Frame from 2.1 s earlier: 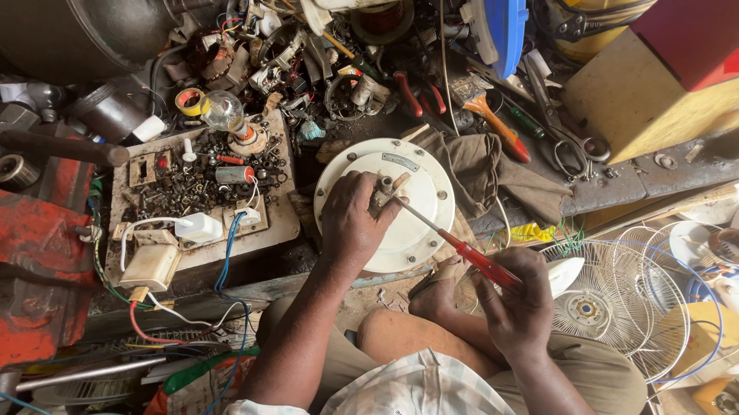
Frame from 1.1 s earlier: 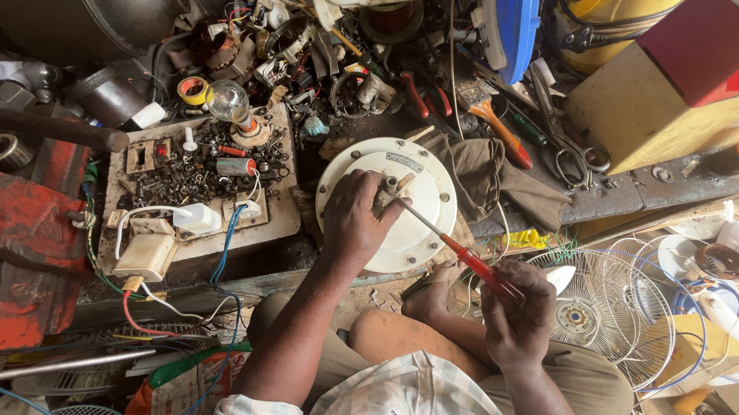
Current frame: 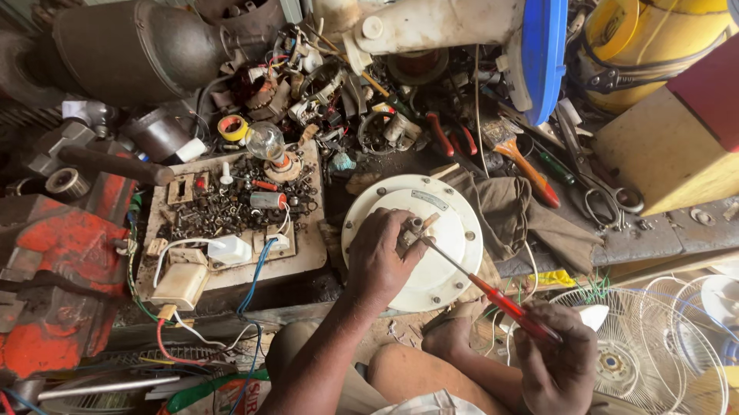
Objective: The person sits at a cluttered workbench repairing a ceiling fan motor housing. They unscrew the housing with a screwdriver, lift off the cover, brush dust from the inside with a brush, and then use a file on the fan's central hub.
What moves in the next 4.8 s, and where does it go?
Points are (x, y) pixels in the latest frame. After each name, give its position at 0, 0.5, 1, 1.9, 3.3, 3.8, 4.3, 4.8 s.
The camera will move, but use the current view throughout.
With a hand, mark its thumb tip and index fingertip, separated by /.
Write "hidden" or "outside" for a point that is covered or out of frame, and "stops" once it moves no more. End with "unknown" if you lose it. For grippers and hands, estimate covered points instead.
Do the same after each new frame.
red-handled screwdriver: (487, 288) (488, 284) (496, 283) (434, 171) stops
left hand: (428, 241)/(412, 218) (426, 240)/(412, 217) (424, 240)/(410, 218) (418, 244)/(402, 221) (408, 247)/(399, 233) (413, 249)/(403, 235) (411, 247)/(405, 235) (408, 247)/(399, 240)
right hand: (521, 334)/(551, 313) (525, 332)/(551, 315) (540, 323)/(552, 313) (476, 226)/(481, 208) (433, 255)/(439, 243) (424, 251)/(430, 239) (427, 250)/(434, 238) (422, 253)/(427, 242)

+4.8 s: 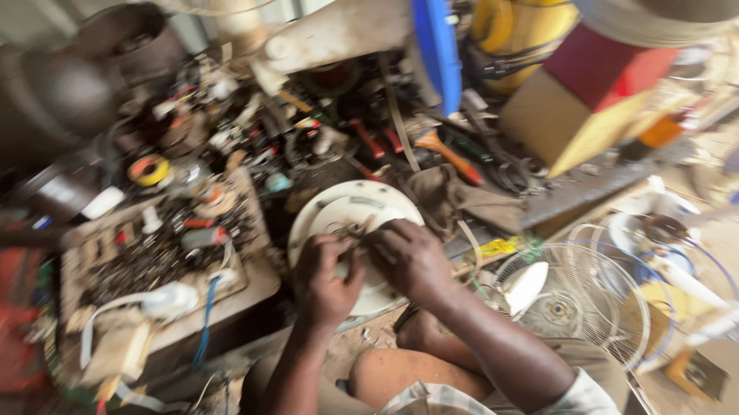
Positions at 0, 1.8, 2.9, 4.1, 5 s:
left hand: (356, 250)/(346, 245) (366, 258)/(360, 242) (364, 259)/(358, 245) (364, 254)/(361, 242) (336, 242)/(337, 233)

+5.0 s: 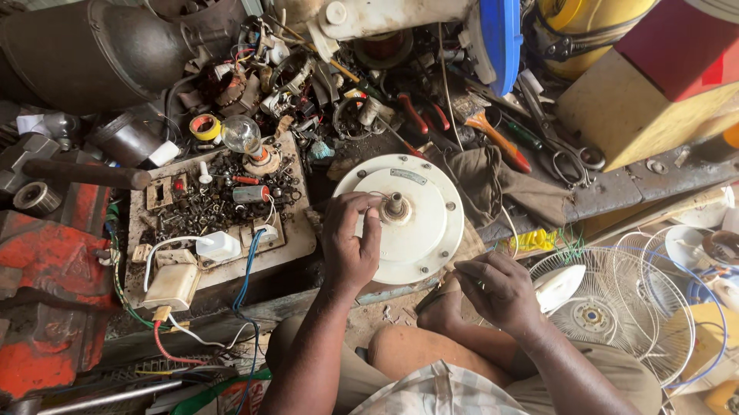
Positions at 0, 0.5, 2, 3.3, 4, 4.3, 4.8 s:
orange-handled paintbrush: (488, 129) (488, 129) (488, 129) (490, 115) (509, 209) (515, 216) (519, 242)
left hand: (373, 211)/(375, 202) (391, 216)/(387, 186) (406, 201)/(405, 190) (408, 197)/(401, 187) (403, 201)/(407, 189) (401, 194)/(410, 185) (380, 177)/(405, 185)
right hand: (461, 276)/(462, 265) (465, 283)/(466, 271) (466, 292)/(467, 280) (509, 132)/(514, 124) (514, 213)/(530, 190) (488, 226)/(487, 202) (466, 241)/(447, 214)

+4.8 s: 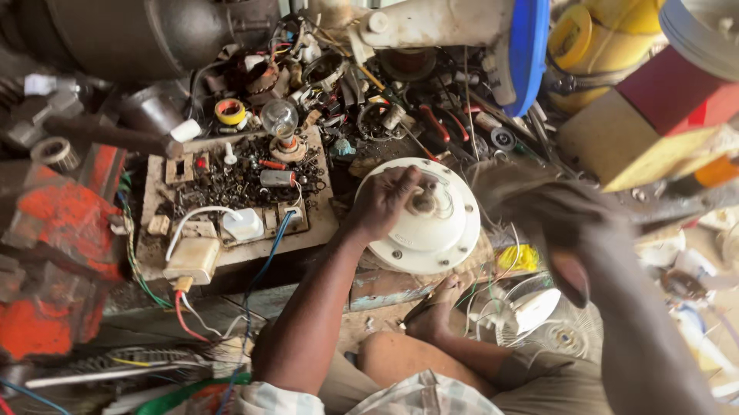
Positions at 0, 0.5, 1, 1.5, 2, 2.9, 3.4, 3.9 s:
orange-handled paintbrush: (548, 236) (543, 217) (602, 237) (601, 161) (515, 166) (569, 155) (493, 289) (466, 252)
left hand: (411, 173)/(427, 187) (411, 176)/(424, 183) (421, 189)/(422, 190) (429, 198)/(428, 191) (426, 199)/(426, 194) (433, 209)/(425, 188) (406, 183)/(419, 190) (375, 176)/(406, 150)
right hand: (499, 233)/(485, 206) (519, 225)/(511, 214) (592, 227)/(594, 202) (582, 132)/(583, 132) (495, 156)/(492, 163) (537, 163)/(535, 150) (468, 296)/(464, 270) (450, 260)/(424, 230)

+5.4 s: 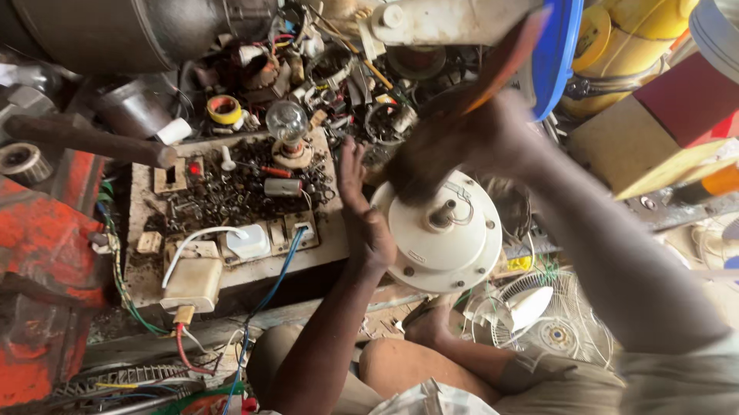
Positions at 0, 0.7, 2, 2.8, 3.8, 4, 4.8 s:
orange-handled paintbrush: (464, 113) (413, 177) (460, 98) (479, 136) (622, 218) (546, 270) (559, 168)
left hand: (371, 221)/(343, 145) (303, 216)/(321, 149) (309, 208)/(320, 148) (383, 213)/(361, 157) (402, 207)/(384, 166) stops
right hand: (434, 149)/(429, 129) (396, 178)/(404, 171) (446, 115)/(462, 125) (460, 140)/(459, 130) (600, 215)/(598, 193) (528, 259)/(524, 245) (529, 153)/(543, 129)

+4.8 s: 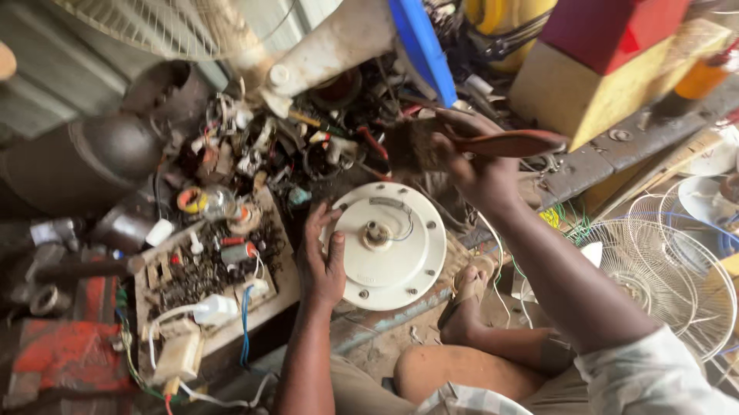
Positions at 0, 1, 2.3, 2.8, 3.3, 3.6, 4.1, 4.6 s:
orange-handled paintbrush: (473, 145) (408, 165) (497, 109) stops
left hand: (339, 231)/(321, 203) (326, 239)/(307, 200) (327, 241)/(318, 204) (324, 245)/(318, 207) (325, 242)/(318, 207) (325, 241)/(317, 206) (319, 245)/(314, 210) (304, 252)/(306, 220)
right hand: (433, 145)/(436, 118) (394, 179)/(396, 156) (532, 133)/(517, 109) (546, 189)/(548, 174) (504, 205)/(503, 196) (505, 203)/(504, 195) (507, 209)/(506, 197) (497, 217)/(498, 203)

